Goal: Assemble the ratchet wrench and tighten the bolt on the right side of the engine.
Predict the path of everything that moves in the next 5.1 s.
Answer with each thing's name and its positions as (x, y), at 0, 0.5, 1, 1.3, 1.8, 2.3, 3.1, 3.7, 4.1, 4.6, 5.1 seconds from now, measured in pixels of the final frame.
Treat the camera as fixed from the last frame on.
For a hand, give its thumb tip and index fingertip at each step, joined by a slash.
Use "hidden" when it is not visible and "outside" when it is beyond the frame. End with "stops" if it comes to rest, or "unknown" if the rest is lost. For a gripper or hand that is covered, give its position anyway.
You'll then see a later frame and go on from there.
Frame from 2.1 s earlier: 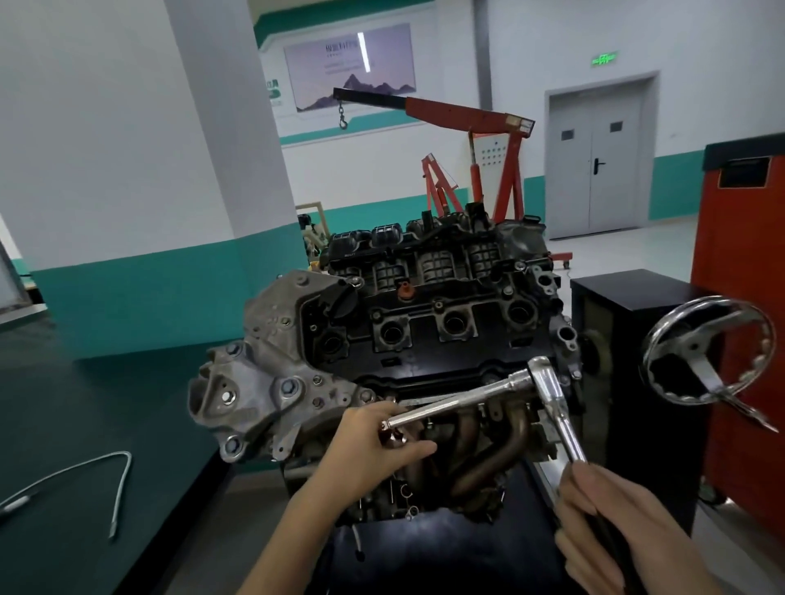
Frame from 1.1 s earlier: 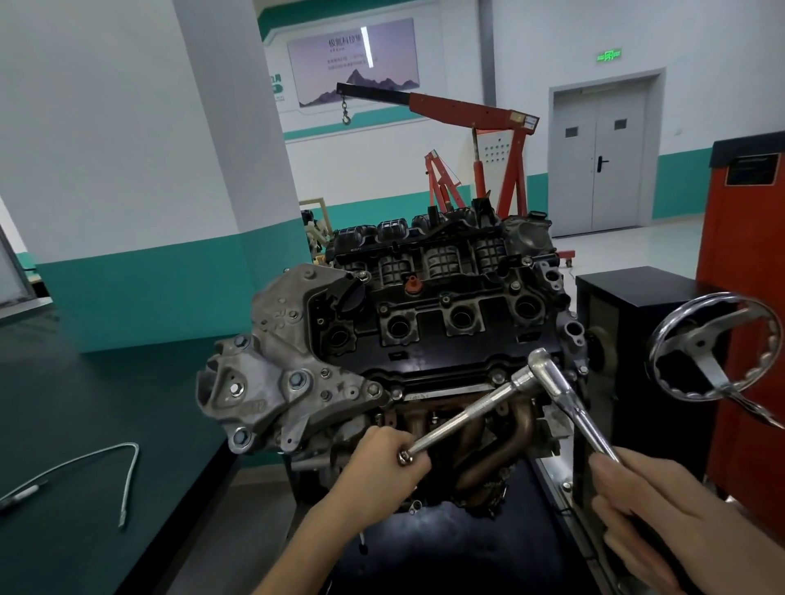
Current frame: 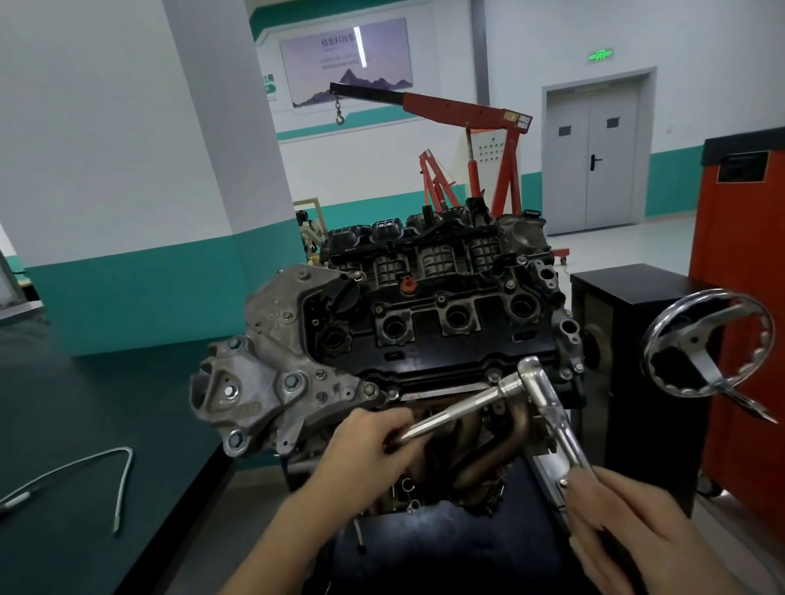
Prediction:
chrome ratchet wrench with extension bar: hidden hidden (538, 406) (594, 360) (592, 309) (578, 316) (498, 329) (502, 284) (480, 347) (508, 288) (488, 337)
small chrome socket: hidden hidden (382, 421) (415, 358) (474, 308) (468, 306) hidden hidden hidden hidden hidden

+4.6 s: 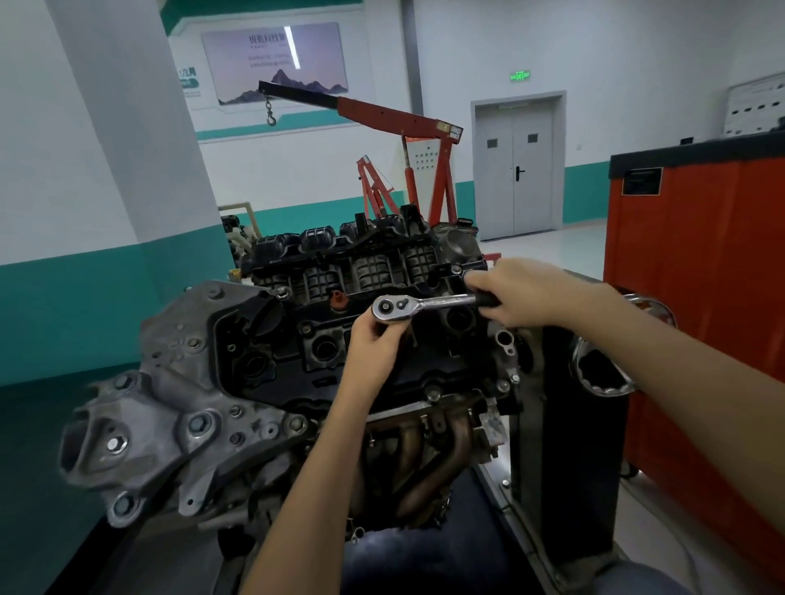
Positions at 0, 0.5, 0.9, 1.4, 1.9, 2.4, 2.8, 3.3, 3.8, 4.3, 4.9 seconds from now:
chrome ratchet wrench with extension bar: (443, 302) (424, 355) (441, 338) (448, 327) (394, 368) (446, 335) (409, 370) (420, 363) (452, 319) (399, 369) (415, 372)
left hand: (410, 310)/(419, 303) (416, 307)/(403, 331) (408, 313)/(412, 327) (411, 315)/(422, 327) (410, 309)/(387, 335) (410, 320)/(421, 326) (414, 314)/(394, 333) (412, 313)/(397, 336) (409, 315)/(424, 320) (411, 311)/(388, 331) (416, 313)/(402, 337)
right hand: (477, 304)/(480, 297) (440, 411)/(445, 407) (468, 374)/(477, 368) (490, 361)/(487, 353) (380, 433)/(388, 425) (483, 365)/(481, 354) (408, 436)/(410, 418) (434, 420)/(444, 411) (493, 337)/(483, 324) (397, 435)/(401, 413) (416, 437)/(423, 431)

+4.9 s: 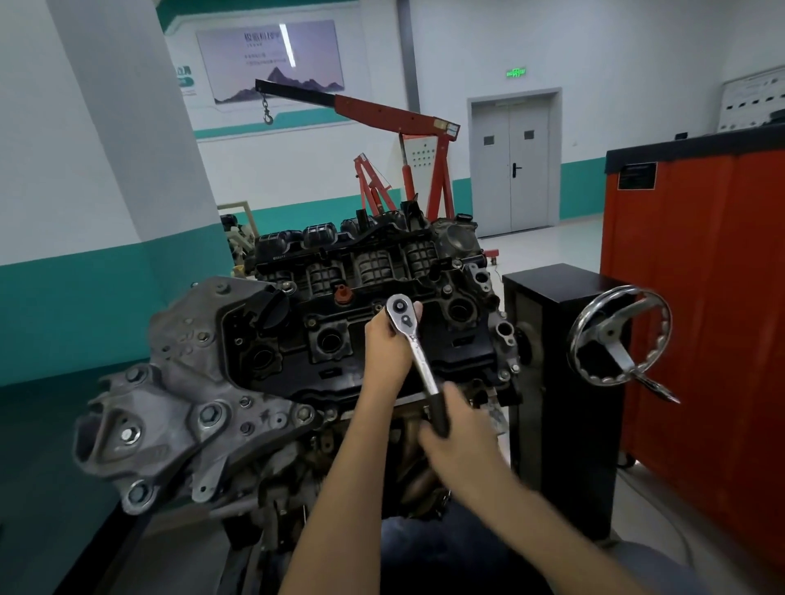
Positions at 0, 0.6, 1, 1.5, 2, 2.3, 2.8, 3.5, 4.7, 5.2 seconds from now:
chrome ratchet wrench with extension bar: (421, 362) (446, 326) (417, 366) (431, 360) (460, 309) (422, 355) (444, 318) (453, 311) (431, 354) (421, 358)
left hand: (420, 306)/(407, 328) (406, 314)/(413, 314) (416, 308)/(397, 327) (414, 297)/(404, 318) (421, 305)/(406, 320) (406, 294)/(396, 309) (413, 290)/(399, 319) (419, 297)/(409, 320) (416, 294)/(403, 320) (409, 291)/(401, 317)
right hand: (423, 425)/(430, 418) (484, 350)/(479, 336) (425, 425)/(423, 402) (440, 419)/(439, 407) (497, 319)/(486, 309) (431, 413)/(438, 407) (486, 336)/(479, 327) (493, 322)/(487, 315) (455, 415)/(452, 404) (432, 418)/(434, 404)

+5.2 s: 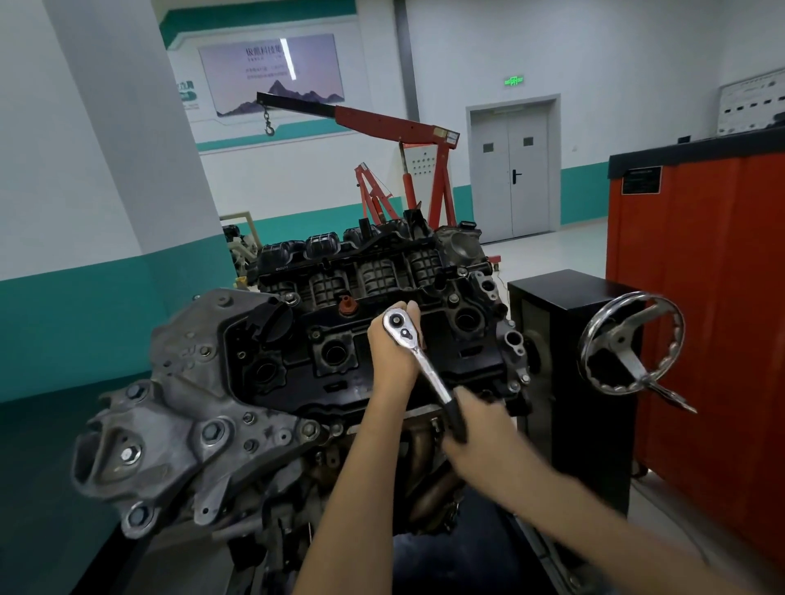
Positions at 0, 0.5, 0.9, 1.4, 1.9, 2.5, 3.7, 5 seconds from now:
chrome ratchet wrench with extension bar: (428, 371) (461, 319) (431, 372) (431, 365) (468, 320) (449, 362) (442, 361) (456, 325)
left hand: (414, 301)/(407, 329) (418, 317)/(423, 333) (420, 316)/(407, 328) (414, 318)/(402, 327) (424, 322)/(417, 335) (430, 322)/(407, 335) (419, 301)/(409, 332) (423, 314)/(414, 334)
right hand: (441, 433)/(443, 419) (502, 329)/(497, 321) (444, 439)/(446, 429) (453, 428)/(454, 418) (508, 334)/(501, 330) (479, 416)/(472, 407) (470, 419)/(474, 411) (499, 334)/(493, 326)

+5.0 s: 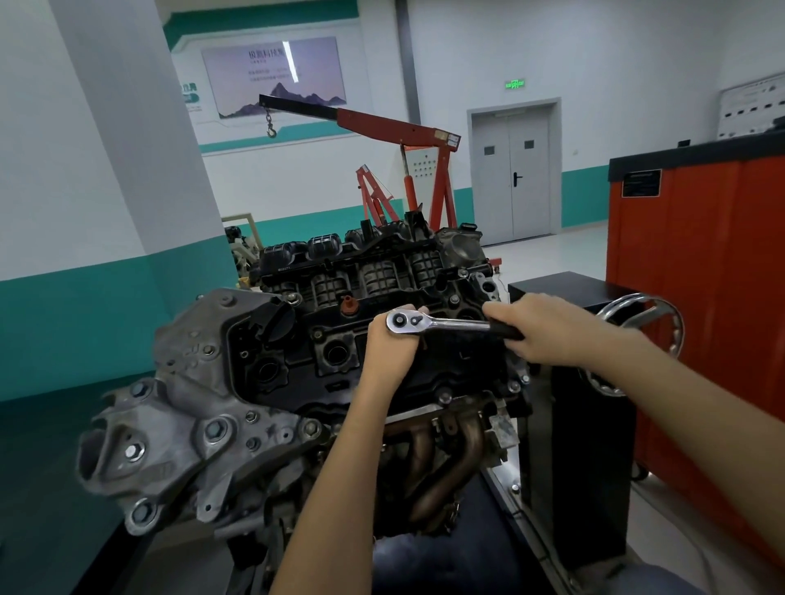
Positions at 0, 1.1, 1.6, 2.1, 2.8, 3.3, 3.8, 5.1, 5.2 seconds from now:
chrome ratchet wrench with extension bar: (456, 325) (420, 380) (456, 340) (464, 337) (452, 348) (418, 375) (454, 334) (463, 341) (466, 326)
right hand: (499, 334)/(493, 326) (413, 447)/(413, 436) (496, 371)/(489, 358) (481, 366)/(496, 367) (468, 373)/(481, 382) (412, 430)/(414, 438) (480, 350)/(485, 348) (493, 371)/(484, 369) (495, 343)/(491, 340)

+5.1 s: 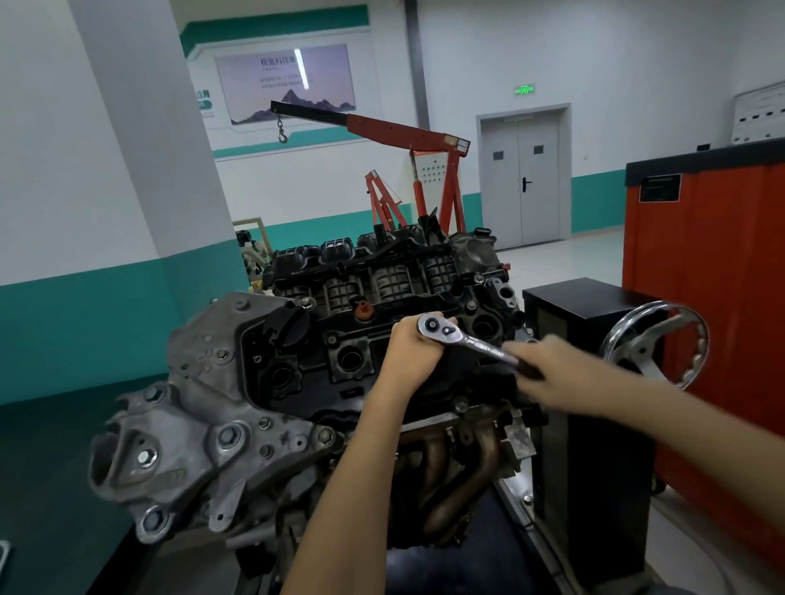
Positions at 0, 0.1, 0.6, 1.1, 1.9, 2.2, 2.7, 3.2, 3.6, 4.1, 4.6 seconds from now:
chrome ratchet wrench with extension bar: (483, 348) (486, 333) (445, 378) (455, 376) (452, 382) (465, 374) (444, 383) (483, 334) (437, 384) (469, 356) (486, 350)
left hand: (449, 325)/(443, 349) (445, 325)/(448, 346) (447, 314)/(430, 336) (441, 314)/(427, 341) (448, 314)/(429, 339) (451, 320)/(434, 342) (444, 315)/(425, 343) (439, 327)/(458, 332) (444, 320)/(421, 343) (441, 315)/(427, 343) (452, 325)/(447, 348)
right hand: (514, 380)/(506, 378) (516, 351)/(512, 348) (449, 437)/(445, 433) (463, 431)/(474, 431) (448, 442)/(455, 441) (480, 433)/(467, 422) (443, 441)/(449, 438) (517, 350)/(508, 342) (431, 443)/(428, 437) (498, 391)/(498, 383) (516, 385)/(500, 372)

